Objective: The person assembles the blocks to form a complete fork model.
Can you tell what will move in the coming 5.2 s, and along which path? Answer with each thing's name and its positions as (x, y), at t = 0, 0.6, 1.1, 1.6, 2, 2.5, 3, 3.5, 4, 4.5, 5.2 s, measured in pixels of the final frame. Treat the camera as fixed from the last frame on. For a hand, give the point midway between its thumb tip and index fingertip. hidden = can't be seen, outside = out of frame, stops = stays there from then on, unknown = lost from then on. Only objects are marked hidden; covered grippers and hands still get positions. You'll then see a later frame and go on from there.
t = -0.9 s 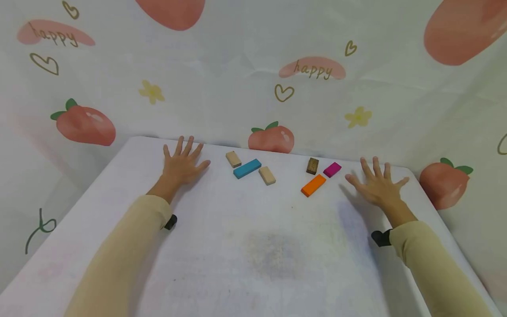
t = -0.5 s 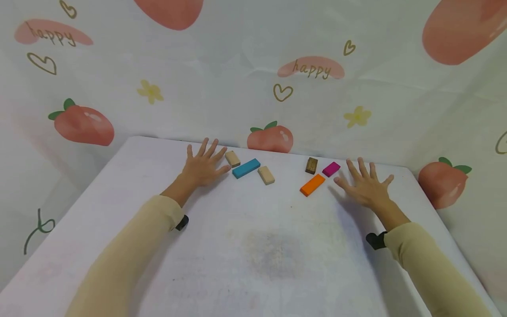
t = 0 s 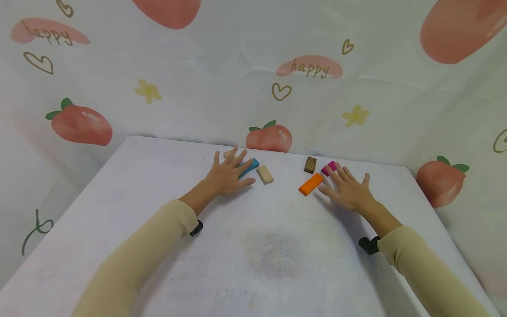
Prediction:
light wooden block: (265, 174) (265, 174) (266, 175) (266, 178) (269, 187) (274, 201) (282, 213) (282, 215) (282, 217) stops
long orange block: (311, 184) (311, 184) (310, 185) (304, 188) (299, 188) (293, 188) (287, 188) (282, 190) (281, 192) stops
left hand: (251, 169) (264, 183) (265, 186) (264, 190) (267, 200) (270, 215) (277, 227) unknown
right hand: (322, 178) (311, 186) (308, 190) (302, 194) (297, 194) (291, 192) (286, 191) (281, 193) (279, 196) stops

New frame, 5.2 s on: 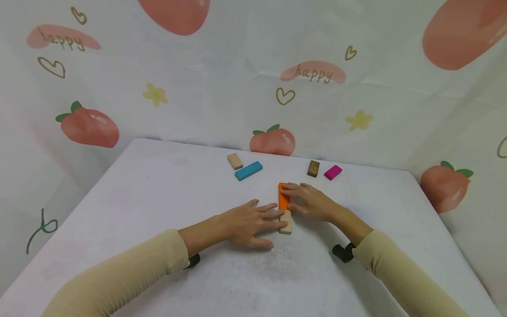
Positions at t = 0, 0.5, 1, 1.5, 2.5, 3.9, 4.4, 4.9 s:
long blue block: (249, 171) (249, 171) (249, 171) (250, 169) (264, 173) (280, 176) (285, 180) (285, 180)
left hand: (278, 236) (259, 201) (242, 183) (245, 184) (253, 180) (269, 181) (273, 186) (275, 189)

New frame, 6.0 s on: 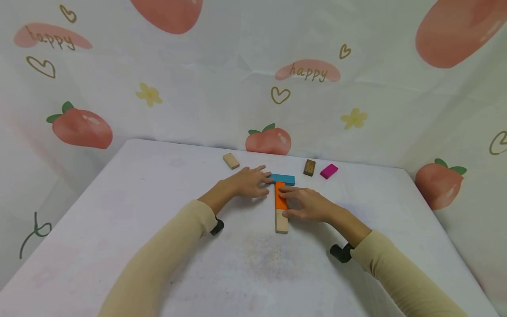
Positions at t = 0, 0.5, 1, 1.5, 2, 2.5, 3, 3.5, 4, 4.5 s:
light wooden block: (231, 161) (231, 161) (233, 161) (237, 162) (247, 163) (256, 163) (264, 165) stops
left hand: (269, 187) (258, 174) (229, 169) (234, 169) (246, 170) (254, 172) (261, 174) stops

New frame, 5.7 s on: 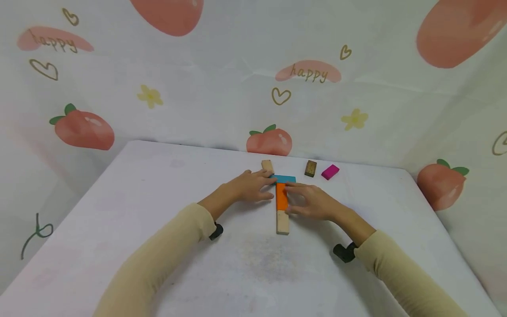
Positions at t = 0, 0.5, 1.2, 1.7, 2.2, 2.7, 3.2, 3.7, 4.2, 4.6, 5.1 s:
dark brown block: (311, 168) (311, 168) (302, 167) (294, 166) (285, 167) (281, 167) stops
left hand: (273, 189) (282, 199) (283, 200) unknown
right hand: (282, 200) (305, 181) (303, 175) (294, 176) (288, 175) (285, 177) (284, 178) (284, 179) (289, 178) (323, 174) (330, 175)

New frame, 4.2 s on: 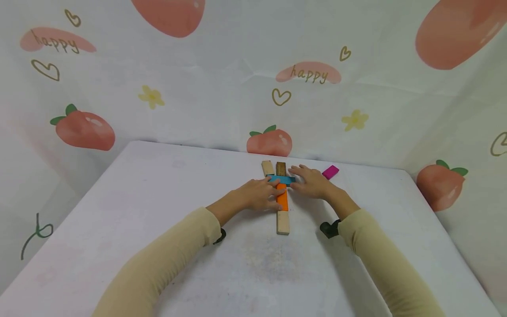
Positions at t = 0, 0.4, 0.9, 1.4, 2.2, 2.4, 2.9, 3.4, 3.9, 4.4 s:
magenta block: (330, 173) (328, 173) (327, 172) (317, 171) (302, 171) (300, 171) (296, 171) stops
right hand: (289, 178) (323, 175) (330, 176) (320, 173) (303, 173) (301, 173) (296, 174) stops

